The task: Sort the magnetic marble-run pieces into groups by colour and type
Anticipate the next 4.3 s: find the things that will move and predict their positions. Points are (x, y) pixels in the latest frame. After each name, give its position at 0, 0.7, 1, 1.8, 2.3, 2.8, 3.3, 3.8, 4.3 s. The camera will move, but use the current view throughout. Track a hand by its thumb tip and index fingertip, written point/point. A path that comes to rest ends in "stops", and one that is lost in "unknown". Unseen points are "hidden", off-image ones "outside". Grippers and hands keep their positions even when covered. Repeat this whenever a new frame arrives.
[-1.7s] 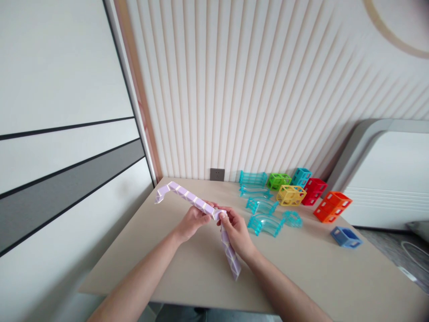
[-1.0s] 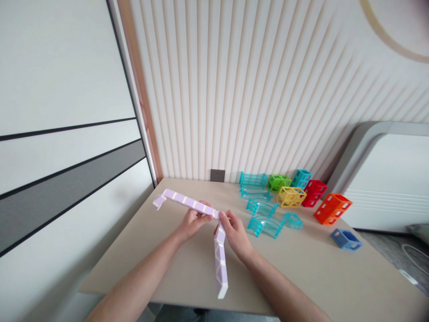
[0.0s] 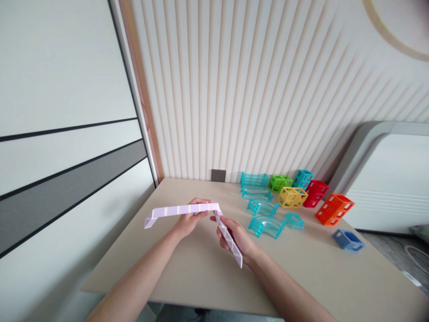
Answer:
purple and white snake puzzle: (206, 207) (203, 211) (203, 210) (208, 208) (205, 207) (205, 212) (204, 215) stops
left hand: (209, 210)/(207, 205) (211, 213)/(212, 207) (206, 213)/(209, 208) (205, 206)/(210, 211) (208, 207)/(206, 213) (209, 215)/(207, 215) (209, 221)/(208, 218) (204, 218)/(205, 216) (204, 208)/(206, 208)
right hand: (220, 215)/(211, 219) (218, 219)/(207, 223) (219, 224)/(203, 225) (214, 225)/(209, 221) (212, 223)/(206, 225) (216, 227)/(208, 229) (214, 230)/(206, 239) (217, 235)/(205, 240) (214, 221)/(211, 225)

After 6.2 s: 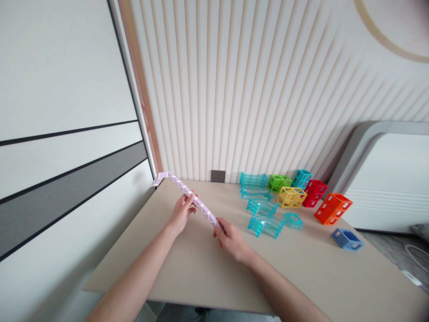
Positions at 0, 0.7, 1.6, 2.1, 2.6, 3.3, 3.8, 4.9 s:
purple and white snake puzzle: (196, 199) (202, 222) (246, 210) (255, 211) (268, 224) (269, 222) (275, 208) (285, 216)
left hand: (193, 195)/(194, 193) (172, 187)/(176, 187) (190, 195)/(203, 198) (197, 199)/(196, 199) (207, 208)/(208, 207) (205, 210)/(208, 210) (205, 215)/(210, 224) (208, 218)/(215, 220)
right hand: (212, 226)/(211, 230) (217, 239)/(203, 235) (238, 211)/(236, 203) (250, 212)/(245, 203) (235, 213)/(238, 206) (239, 213)/(243, 200) (248, 209)/(249, 194) (233, 213)/(235, 209)

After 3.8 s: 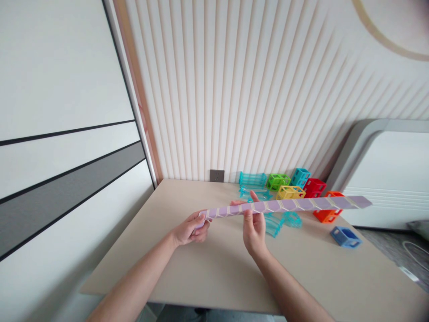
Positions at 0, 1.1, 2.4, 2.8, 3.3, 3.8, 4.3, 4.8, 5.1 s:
purple and white snake puzzle: (275, 207) (286, 214) (284, 209) (290, 218) (292, 220) (290, 220) (273, 203) (275, 206) (271, 204)
left hand: (205, 215)/(210, 224) (208, 218)/(215, 220) (218, 224)/(211, 221) (211, 215)/(208, 219) (209, 212)/(207, 217) (210, 215)/(214, 209) (209, 218)/(210, 214) (210, 216)/(207, 213) (209, 218)/(206, 214)
right hand: (248, 209)/(249, 193) (233, 213)/(235, 208) (234, 211)/(239, 209) (229, 215)/(236, 214) (230, 212)/(237, 212) (236, 211)/(242, 210) (238, 209)/(237, 205) (237, 209)/(234, 208) (238, 208)/(232, 207)

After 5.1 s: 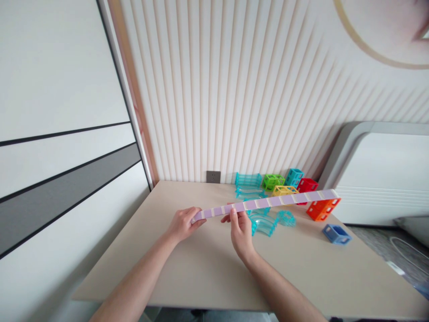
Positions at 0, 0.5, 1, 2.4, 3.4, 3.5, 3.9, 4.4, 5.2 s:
purple and white snake puzzle: (263, 203) (284, 219) (296, 260) (315, 254) (289, 253) stops
left hand: (204, 219)/(201, 215) (207, 226)/(205, 221) (221, 247)/(217, 240) (222, 250)/(232, 247) (223, 250)/(229, 250) (223, 249)/(229, 250) (218, 240)/(220, 241) (203, 224)/(204, 228) (203, 219)/(202, 223)
right hand: (232, 209)/(227, 208) (225, 223)/(221, 239) (232, 259)/(225, 251) (282, 255)/(267, 247) (278, 254)/(269, 248) (278, 257)/(267, 250) (227, 242)/(219, 239) (209, 232)/(198, 223) (211, 232)/(202, 229)

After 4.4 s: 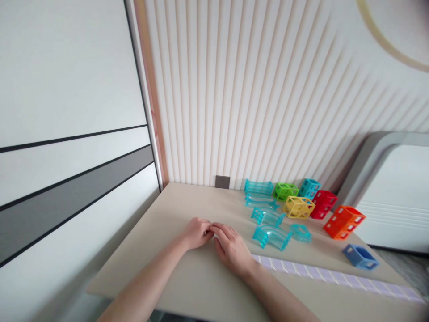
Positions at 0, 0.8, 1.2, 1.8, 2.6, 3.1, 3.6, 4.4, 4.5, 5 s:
teal curved track piece: (271, 236) (271, 236) (271, 236) (271, 236) (271, 236) (271, 236) (271, 236) (256, 229) (248, 225) (212, 205)
left hand: (211, 230)/(213, 235) (211, 225)/(210, 229) (214, 228)/(213, 228) (213, 227)/(214, 230) (214, 227)/(214, 230) (213, 228)/(214, 231) (255, 238)/(255, 219) (246, 237)/(250, 223) (237, 233)/(241, 219) (203, 210)/(205, 199)
right hand: (218, 240)/(207, 230) (220, 240)/(211, 236) (220, 238)/(211, 235) outside outside (199, 270)/(206, 282) (288, 234)/(297, 225) (264, 238)/(267, 221) (256, 235)/(258, 218) (218, 210)/(221, 203)

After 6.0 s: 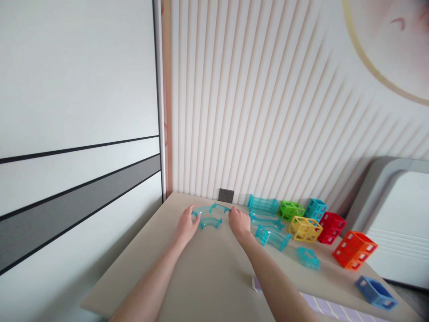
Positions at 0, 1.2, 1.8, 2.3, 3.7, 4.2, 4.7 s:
teal curved track piece: (201, 210) (191, 209) (187, 211) stops
teal curved track piece: (273, 237) (273, 237) (262, 235) (228, 238) hidden (205, 206) hidden
teal curved track piece: hidden hidden hidden (229, 241) (222, 238) (245, 236) (245, 236)
teal curved track piece: hidden hidden (263, 239) (263, 242) (263, 242) (275, 243) (253, 241)
left hand: (197, 214)/(195, 206) (194, 214)/(193, 206) (205, 222)/(209, 215) (220, 246)/(224, 224) unknown
right hand: (233, 213)/(232, 214) (272, 230)/(278, 224) (264, 239)/(264, 227) (232, 243)/(230, 228) (225, 245)/(228, 231) (252, 240)/(252, 234) (261, 249)/(261, 244)

